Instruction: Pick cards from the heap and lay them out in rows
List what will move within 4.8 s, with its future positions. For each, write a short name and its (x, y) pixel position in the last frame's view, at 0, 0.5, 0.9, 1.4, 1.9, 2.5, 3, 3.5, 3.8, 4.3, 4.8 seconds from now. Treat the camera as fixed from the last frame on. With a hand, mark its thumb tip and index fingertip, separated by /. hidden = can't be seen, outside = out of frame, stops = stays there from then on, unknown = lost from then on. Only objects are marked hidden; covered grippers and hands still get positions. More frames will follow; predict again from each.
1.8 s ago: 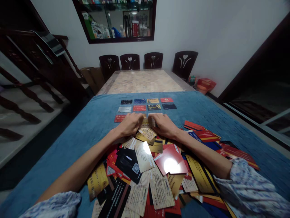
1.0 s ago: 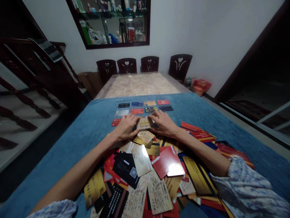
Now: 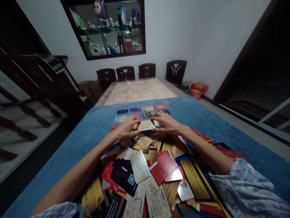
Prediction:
pale gold card with dark lettering: (146, 125) (151, 122) (151, 123) (151, 123) (152, 124) (152, 124) (155, 122) stops
amber-gold card: hidden (158, 135) (158, 135) (158, 135) (158, 135) (158, 135) (158, 135) (158, 135) (161, 133) (162, 131) (162, 127)
left hand: (139, 131)/(142, 123) (145, 127)/(146, 124) (145, 128)/(145, 126) (145, 129)/(144, 127) (145, 128)/(147, 126) (146, 128)/(148, 127) (151, 130)/(156, 128) (151, 137)/(153, 140) (154, 137)/(155, 139) (158, 136)/(159, 133) (156, 132)/(157, 129)
right hand: (153, 130)/(151, 123) (157, 127)/(154, 120) (156, 127)/(154, 121) (156, 127)/(154, 122) (157, 127)/(155, 124) (157, 127)/(155, 123) (159, 119)/(157, 119) (165, 130)/(162, 131) (163, 132)/(162, 131) (165, 125)/(165, 128) (163, 121)/(164, 126)

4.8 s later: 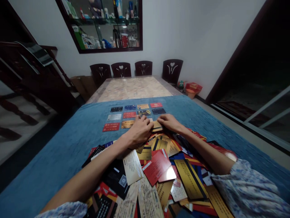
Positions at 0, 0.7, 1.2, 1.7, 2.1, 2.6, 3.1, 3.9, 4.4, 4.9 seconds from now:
amber-gold card: (156, 126) (153, 124) (151, 125) (151, 125) (150, 123) (150, 122) (149, 122) (148, 123) (135, 122) (127, 123)
left hand: (151, 131)/(152, 128) (145, 125)/(145, 128) (143, 126)/(148, 124) (142, 129)/(148, 124) (140, 126)/(146, 123) (142, 126)/(145, 121) (142, 128)/(145, 120) (142, 128)/(143, 124) (129, 127)/(132, 122) (121, 128)/(125, 123)
right hand: (157, 120)/(159, 124) (158, 114)/(157, 121) (159, 125)/(152, 121) (157, 126)/(153, 123) (158, 126)/(152, 119) (157, 125)/(153, 118) (155, 126)/(152, 118) (154, 127)/(151, 118) (141, 127)/(140, 119) (134, 127)/(134, 122)

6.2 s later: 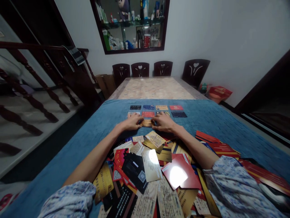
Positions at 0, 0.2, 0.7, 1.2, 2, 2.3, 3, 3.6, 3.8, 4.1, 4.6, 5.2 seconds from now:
black and gold card with white back: (152, 165) (152, 165) (152, 165) (152, 165) (150, 158) (145, 153) (143, 150) (140, 147) (139, 142) (140, 140) (139, 136) (140, 134)
left hand: (141, 126)/(143, 123) (140, 126)/(143, 123) (141, 126)/(143, 125) (141, 127)/(144, 124) (149, 168)/(150, 147) (139, 156)/(140, 148) (148, 161)/(139, 152) (136, 156)/(136, 153) (133, 151)/(135, 152) (131, 143)/(131, 147) (129, 139)/(133, 142) (133, 135)/(136, 132)
right hand: (153, 128)/(153, 124) (153, 128)/(153, 124) (153, 127)/(153, 124) (153, 128)/(153, 124) (153, 138)/(147, 139) (152, 147)/(142, 148) (147, 152)/(146, 146) (145, 150)/(143, 150) (146, 145)/(143, 146) (147, 138)/(143, 139) (149, 134)/(144, 132) (150, 136)/(144, 129)

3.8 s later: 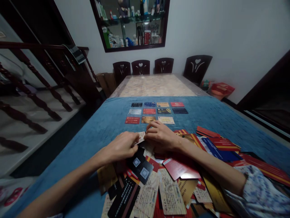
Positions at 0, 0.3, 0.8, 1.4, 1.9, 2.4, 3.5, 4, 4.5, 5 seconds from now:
black and gold card with white back: (141, 137) (142, 136) (140, 131) (141, 130) (143, 129) (143, 129) (144, 128) (151, 121) (161, 112) (164, 109)
left hand: (135, 146)/(137, 146) (133, 138)/(133, 142) (131, 135)/(135, 137) (135, 131)/(138, 128) (135, 130)/(137, 126) (136, 133)/(138, 124) (138, 134)/(141, 125) (143, 128)/(148, 120) (155, 118)/(157, 111) (159, 113)/(158, 110)
right hand: (147, 140)/(145, 141) (148, 133)/(145, 135) (150, 130)/(145, 128) (151, 132)/(146, 125) (152, 133)/(146, 123) (150, 133)/(146, 123) (153, 135)/(150, 124) (157, 129)/(156, 120) (168, 118)/(166, 112) (170, 113)/(168, 109)

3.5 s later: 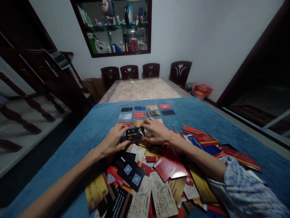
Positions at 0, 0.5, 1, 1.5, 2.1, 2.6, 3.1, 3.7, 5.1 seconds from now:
black and gold card with white back: (135, 134) (141, 126) (151, 116) (154, 112) stops
left hand: (129, 141)/(132, 131) (134, 134)/(138, 125) (145, 122)/(147, 115) (149, 117)/(148, 114) (149, 118)/(148, 115) (148, 118)/(149, 114) (149, 116)/(151, 112) (141, 137)/(150, 134) (141, 140)/(144, 141)
right hand: (144, 139)/(141, 129) (148, 133)/(146, 125) (157, 121)/(155, 115) (159, 116)/(157, 113) (158, 117)/(157, 113) (160, 116)/(157, 114) (160, 117)/(158, 114) (157, 122)/(154, 121) (153, 142)/(153, 141)

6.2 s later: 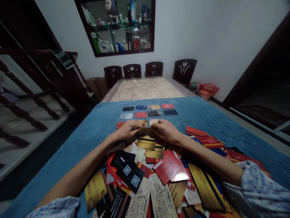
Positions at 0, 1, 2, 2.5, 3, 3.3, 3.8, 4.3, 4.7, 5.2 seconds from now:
gold card with printed text: (146, 131) (147, 129) (147, 129) (146, 127) (148, 126) (148, 125) (155, 121) (171, 120) (173, 120) (173, 121)
left hand: (141, 130)/(141, 133) (139, 130)/(142, 129) (139, 130)/(143, 129) (139, 129)/(141, 128) (142, 132)/(142, 126) (142, 130)/(143, 124) (150, 127)/(150, 120) (166, 126)/(165, 121) (169, 125)/(168, 122) (168, 125)/(167, 123)
right hand: (154, 129)/(152, 130) (156, 133)/(152, 126) (156, 133)/(150, 123) (156, 131)/(150, 122) (156, 130)/(152, 122) (156, 129)/(152, 121) (162, 126)/(158, 119) (180, 124)/(173, 116) (179, 125)/(175, 118) (179, 125)/(176, 120)

